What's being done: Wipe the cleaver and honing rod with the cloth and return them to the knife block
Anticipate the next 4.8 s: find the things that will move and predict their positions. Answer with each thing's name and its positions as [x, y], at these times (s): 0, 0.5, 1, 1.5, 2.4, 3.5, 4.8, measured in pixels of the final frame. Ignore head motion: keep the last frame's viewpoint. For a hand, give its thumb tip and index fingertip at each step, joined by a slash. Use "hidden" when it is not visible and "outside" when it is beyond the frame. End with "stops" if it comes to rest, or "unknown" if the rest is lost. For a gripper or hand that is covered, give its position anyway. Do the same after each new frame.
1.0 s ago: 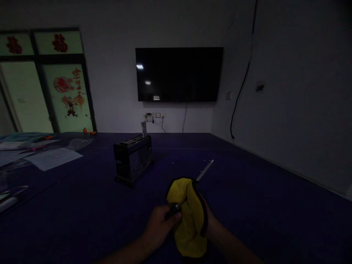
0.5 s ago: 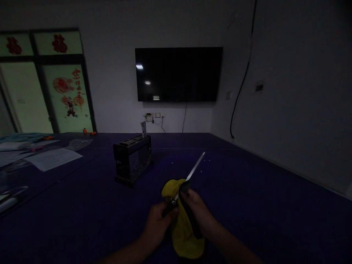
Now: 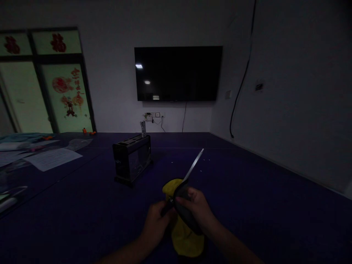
honing rod with black handle: [183, 182] [183, 182] [187, 186] [188, 191] [189, 193] [134, 147] [103, 114]
yellow and grey cloth: [185, 219] [186, 218] [188, 217] [209, 194] [209, 190] [185, 214] [186, 204]
left hand: [175, 207]/[175, 214] [175, 206]/[174, 215] [170, 207]/[168, 214] [174, 209]/[170, 218] [178, 212]/[171, 221] [155, 175]/[154, 170] [86, 108]/[99, 118]
right hand: [176, 199]/[175, 194] [176, 197]/[179, 196] [184, 186]/[183, 188] [213, 167]/[212, 170] [218, 165]/[215, 168] [173, 205]/[177, 215] [175, 208]/[178, 213]

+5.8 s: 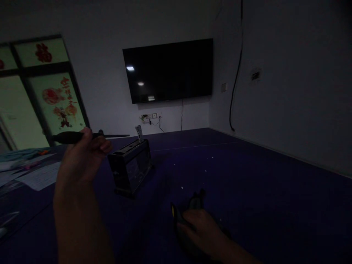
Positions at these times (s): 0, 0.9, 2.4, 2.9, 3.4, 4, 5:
honing rod with black handle: [83, 136] [99, 138] [131, 119] [131, 126] [131, 132] [129, 136] [129, 136]
yellow and grey cloth: [191, 216] [191, 217] [194, 217] [195, 216] [195, 217] [196, 221] [191, 230]
right hand: [181, 225]/[184, 230] [181, 225]/[184, 231] [183, 227]/[186, 231] [185, 229]/[187, 232] [185, 229]/[188, 233] [184, 230]/[187, 235] [180, 235]/[181, 241]

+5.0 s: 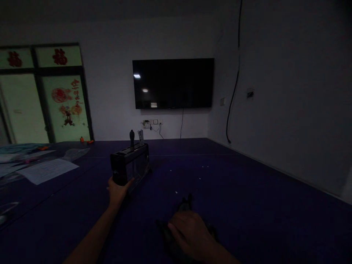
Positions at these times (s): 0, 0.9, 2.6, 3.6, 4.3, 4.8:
honing rod with black handle: [132, 138] [143, 136] [222, 137] [236, 137] stops
yellow and grey cloth: [180, 224] [179, 233] [179, 233] [182, 221] [178, 223] [173, 224]
black knife block: [131, 166] [138, 166] [218, 167] [239, 173] stops
left hand: [132, 179]/[116, 175] [135, 180]/[121, 174] [221, 184]/[204, 175] [173, 239]/[184, 221] [172, 236]/[179, 216] [170, 236]/[177, 217]
right hand: [171, 225]/[172, 233] [178, 208]/[174, 215] unknown

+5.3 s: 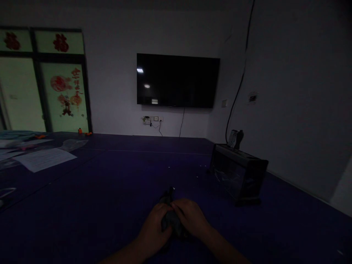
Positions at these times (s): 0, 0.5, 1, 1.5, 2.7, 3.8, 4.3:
right hand: [173, 206]/[171, 214] [178, 201]/[173, 200] [233, 179]/[272, 183] [232, 178]/[267, 180] [178, 206]/[173, 199] [180, 201]/[182, 210] [180, 202]/[182, 212]

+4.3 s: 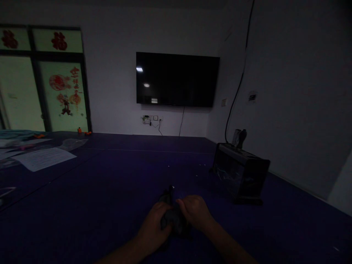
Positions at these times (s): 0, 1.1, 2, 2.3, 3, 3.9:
yellow and grey cloth: [173, 216] [172, 213] [217, 177] [224, 195] [231, 199] [231, 199]
left hand: [169, 226]/[175, 212] [171, 218]/[175, 207] [164, 201]/[165, 198] [167, 206]/[169, 205] [171, 208]/[173, 219] [173, 212]/[173, 226]
right hand: [179, 200]/[181, 210] [179, 200]/[178, 205] [215, 179]/[213, 171] [214, 193]/[219, 194] [165, 225]/[168, 209] [172, 218]/[172, 217]

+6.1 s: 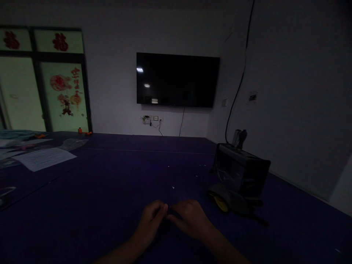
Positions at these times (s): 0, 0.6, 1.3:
right hand: [169, 217]/[174, 218] [172, 209]/[175, 209] [232, 159]/[273, 156]

